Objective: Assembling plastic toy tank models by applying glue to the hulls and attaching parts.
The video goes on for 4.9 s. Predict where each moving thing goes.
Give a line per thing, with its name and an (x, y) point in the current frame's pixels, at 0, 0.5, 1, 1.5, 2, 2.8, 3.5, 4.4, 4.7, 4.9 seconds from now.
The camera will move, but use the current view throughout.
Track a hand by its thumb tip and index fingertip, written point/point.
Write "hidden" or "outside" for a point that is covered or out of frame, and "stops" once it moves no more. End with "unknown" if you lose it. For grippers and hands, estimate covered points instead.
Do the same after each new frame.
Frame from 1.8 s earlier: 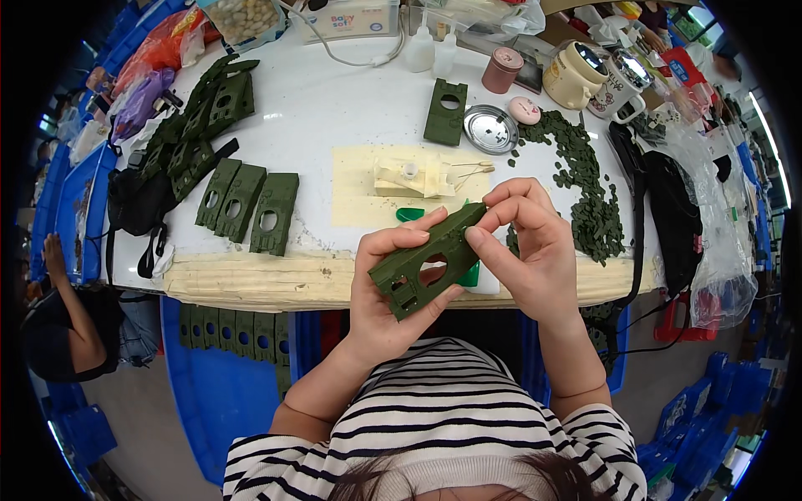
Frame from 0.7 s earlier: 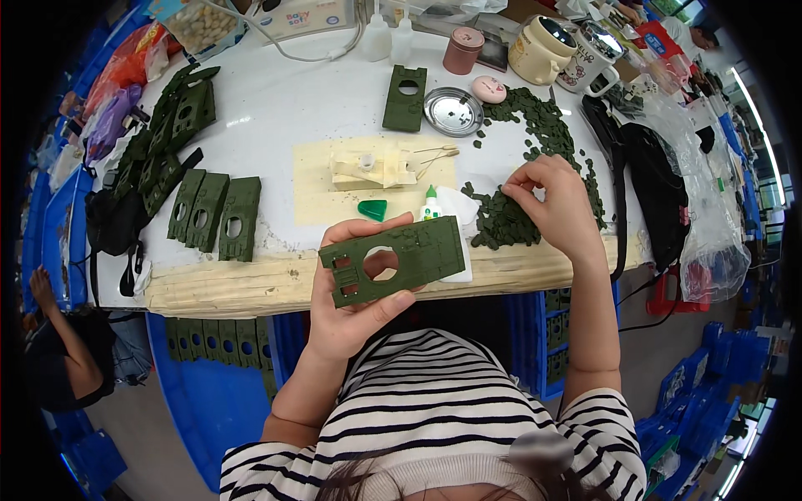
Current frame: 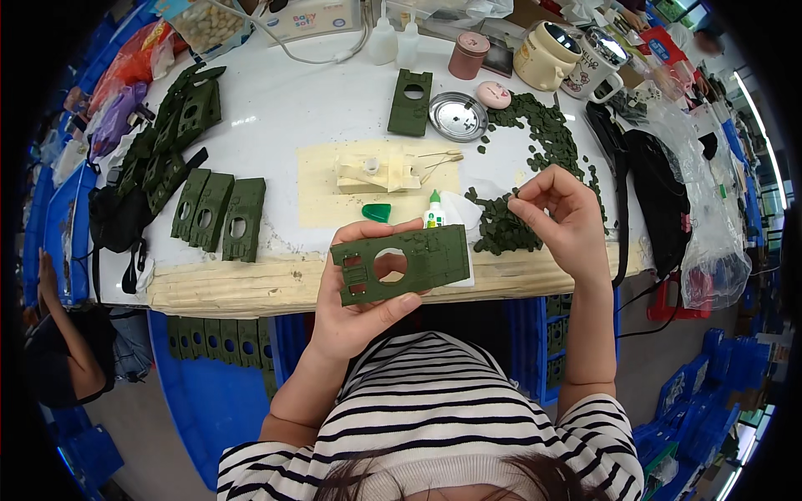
green toy tank hull: (401, 264) (403, 257) (425, 252) (439, 261) (435, 260) (433, 256) (437, 258) stops
small green plastic hatch: (514, 194) (491, 207) (484, 215) (437, 242) (426, 243) (426, 243) (426, 243) (416, 240) stops
left hand: (416, 300)/(386, 224) (417, 292)/(389, 218) (424, 278)/(414, 199) (449, 284)/(437, 209) (450, 284)/(441, 208) (448, 281)/(435, 205) (448, 285)/(441, 209) (447, 283)/(439, 210) (441, 286)/(433, 214) (439, 289)/(429, 213)
right hand: (516, 200)/(523, 199) (501, 206)/(493, 194) (494, 216)/(489, 213) (445, 253)/(451, 243) (438, 252)/(444, 243) (439, 249)/(446, 242) (440, 254)/(451, 245) (432, 258)/(447, 249) (441, 244)/(453, 237) (460, 227)/(461, 225)

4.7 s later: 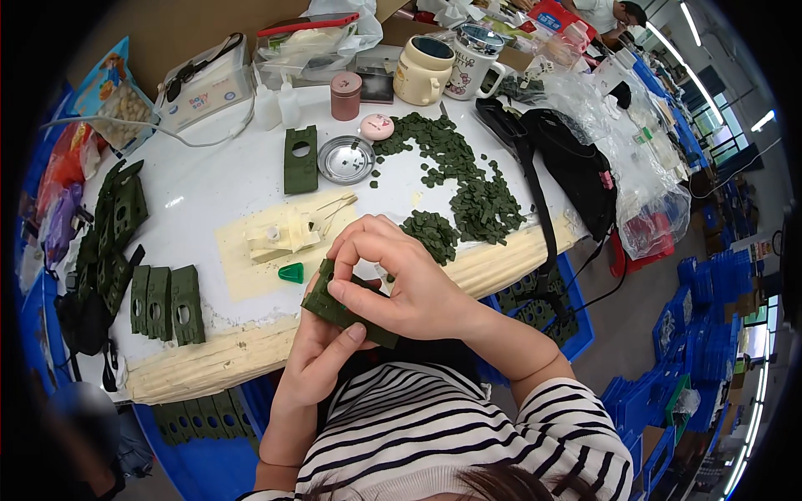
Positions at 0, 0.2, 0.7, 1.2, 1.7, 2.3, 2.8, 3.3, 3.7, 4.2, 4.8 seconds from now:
green toy tank hull: (348, 304) (352, 305) (356, 313) (363, 315) (357, 318) (335, 302) (315, 313) (306, 311) (293, 292) (272, 288) (273, 282)
small green plastic hatch: (323, 291) (323, 290) (333, 280) (341, 282) (334, 286) (378, 258) (362, 287) (354, 287) (342, 281) (322, 276) hidden
small green plastic hatch: hidden hidden hidden hidden hidden hidden hidden hidden (434, 219) (351, 268) (330, 300)
left hand: (358, 325)/(338, 261) (358, 328)/(334, 261) (338, 320)/(356, 273) (346, 323)/(361, 278) (345, 328)/(358, 285) (329, 334)/(340, 275) (327, 341)/(321, 269) (321, 338)/(316, 269) (296, 311)/(290, 250) (272, 308)/(264, 247) (276, 305)/(267, 246)
right hand: (341, 290)/(351, 280) (352, 271)/(355, 268) (381, 246)/(377, 249) (362, 279)/(358, 245) (350, 294)/(340, 248) (382, 332)/(360, 255) (491, 189)/(485, 179) (488, 196)/(483, 190) (442, 218)/(432, 207) (356, 270)/(352, 264) (340, 302)/(344, 294)

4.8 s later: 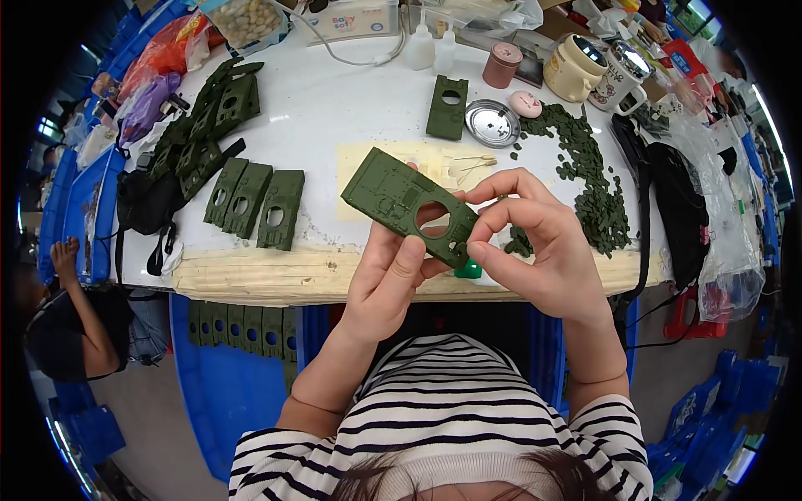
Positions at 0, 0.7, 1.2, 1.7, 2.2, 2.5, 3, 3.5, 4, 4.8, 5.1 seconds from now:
green toy tank hull: (411, 208) (410, 206) (410, 207) (412, 210) (443, 225) (467, 253) (456, 231) (336, 223) (317, 217) (313, 218) (282, 243)
green toy tank hull: (281, 209) (281, 209) (281, 209) (281, 209) (281, 209) (281, 209) (281, 209) (281, 209) (281, 209) (290, 195) (252, 215)
green toy tank hull: (248, 200) (248, 200) (248, 200) (248, 200) (248, 200) (248, 200) (248, 200) (248, 200) (248, 200) (259, 183) (222, 205)
small green plastic hatch: hidden hidden hidden (468, 233) (473, 272) (481, 309) hidden hidden hidden hidden hidden
small green plastic hatch: (467, 245) (460, 247) (458, 248) (453, 256) (443, 281) (448, 308) hidden hidden hidden hidden hidden
left hand: (409, 231)/(408, 172) (414, 234)/(409, 173) (415, 236)/(409, 173) (405, 229)/(412, 172) (406, 235)/(447, 198) (429, 257)/(469, 222) (453, 291)/(413, 214) (340, 255)/(318, 234) (280, 212)/(250, 216) (293, 227)/(268, 220) (249, 257)/(227, 253)
right hand: (477, 251)/(483, 245) (474, 254)/(481, 248) (472, 253)/(482, 246) (481, 275)/(468, 251) (535, 235)/(522, 207) (511, 211)/(488, 188) (489, 207)/(485, 186) (476, 242)/(470, 217) (484, 254)/(476, 238) (493, 267)/(484, 259) (495, 273)/(486, 263)

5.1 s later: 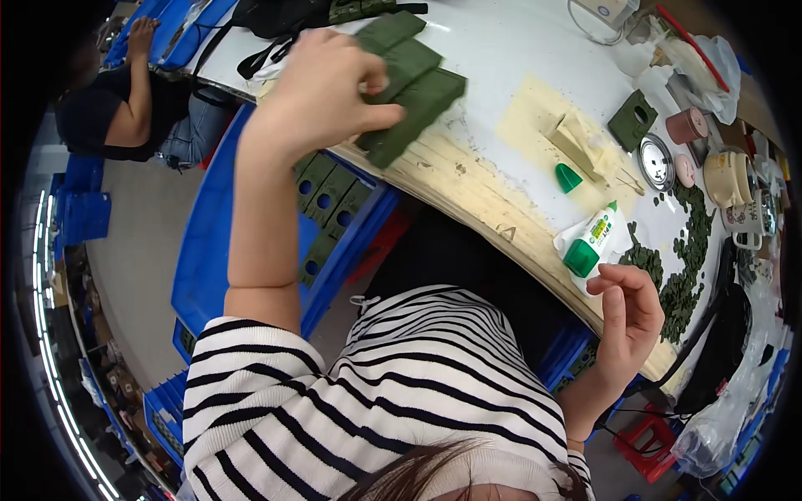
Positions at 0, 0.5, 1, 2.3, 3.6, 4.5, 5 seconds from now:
green toy tank hull: (414, 116) (269, 247) (296, 248) stops
green toy tank hull: (401, 71) (254, 230) (281, 228) (278, 235) stops
green toy tank hull: (382, 40) (239, 217) (266, 212) (263, 220) stops
green toy tank hull: (382, 35) (382, 35) (382, 35) (244, 200) hidden (251, 205) (251, 205)
green toy tank hull: hidden hidden hidden hidden outside (433, 51) (463, 79)
left hand: (374, 106)/(352, 88) (259, 251)/(245, 243) (282, 249)/(270, 242) (244, 212)/(231, 205) outside (427, 68)/(414, 52) (451, 110)/(433, 79)
right hand: (608, 285)/(604, 270) (580, 276)/(576, 257) (580, 292)/(578, 274) (564, 297)/(564, 282) (574, 295)/(576, 279) (572, 288)/(573, 273) (570, 299)/(575, 279)

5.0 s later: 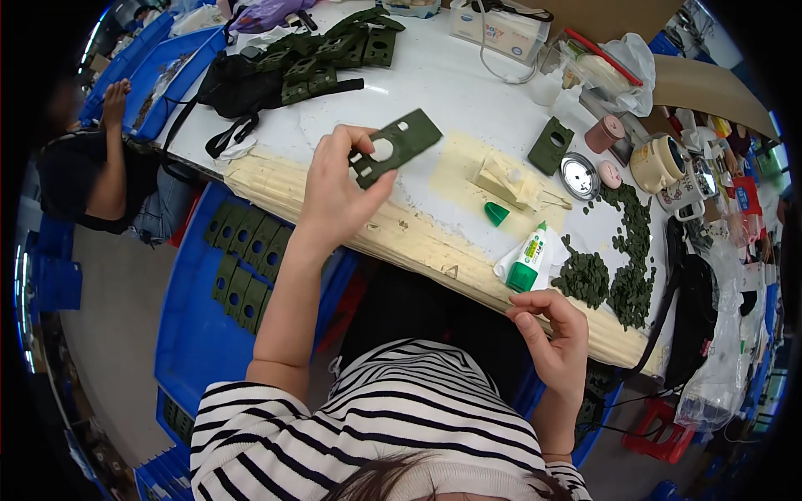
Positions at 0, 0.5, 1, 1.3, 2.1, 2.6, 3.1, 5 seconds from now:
green toy tank hull: (395, 148) (494, 272) (489, 274) (459, 230) (444, 225) (454, 238) (479, 246) hidden
white and green glue bottle: (529, 259) (529, 259) (529, 259) (529, 259) (624, 297) (721, 424) (615, 296) (587, 277)
left hand: (389, 176)/(371, 152) (472, 305)/(479, 239) (499, 315)/(508, 238) (464, 254)/(464, 195) (458, 253)/(453, 187) (474, 271)/(472, 201) (490, 284)/(489, 205) unknown
right hand: (517, 313)/(518, 296) (534, 275)/(530, 257) (531, 284)/(524, 272) (558, 278)/(554, 262) (636, 300)/(652, 287) (706, 437)/(719, 424) (629, 317)/(622, 284) (585, 282)/(589, 259)

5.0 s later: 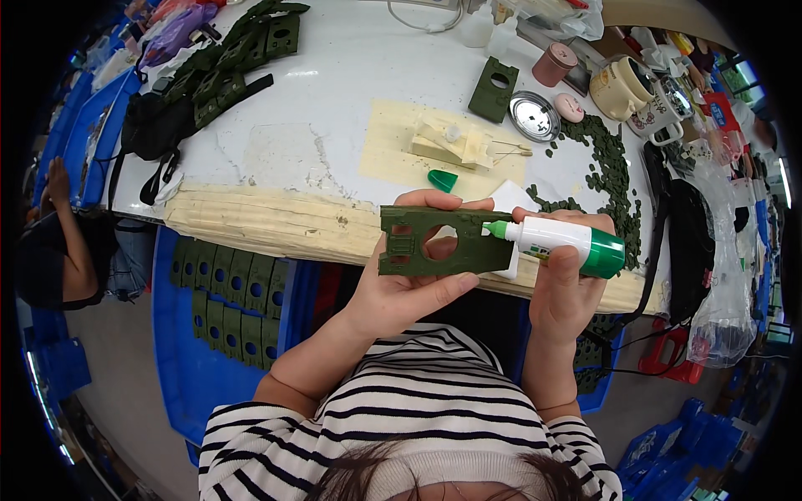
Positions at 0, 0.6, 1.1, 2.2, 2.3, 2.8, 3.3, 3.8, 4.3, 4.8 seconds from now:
green toy tank hull: hidden (442, 235) hidden (471, 279) stops
white and green glue bottle: (560, 242) (557, 242) (556, 244) (554, 249) (554, 248) (551, 247) (549, 245) (551, 244) (543, 250) (543, 250)
right hand: (558, 252)/(561, 218) (565, 255)/(559, 218) (557, 256)/(556, 219) (562, 263)/(556, 222) (558, 265)/(555, 222) (555, 264)/(553, 219) (551, 262)/(551, 219) (559, 261)/(552, 218) (545, 267)/(545, 222) (540, 269)/(546, 223)

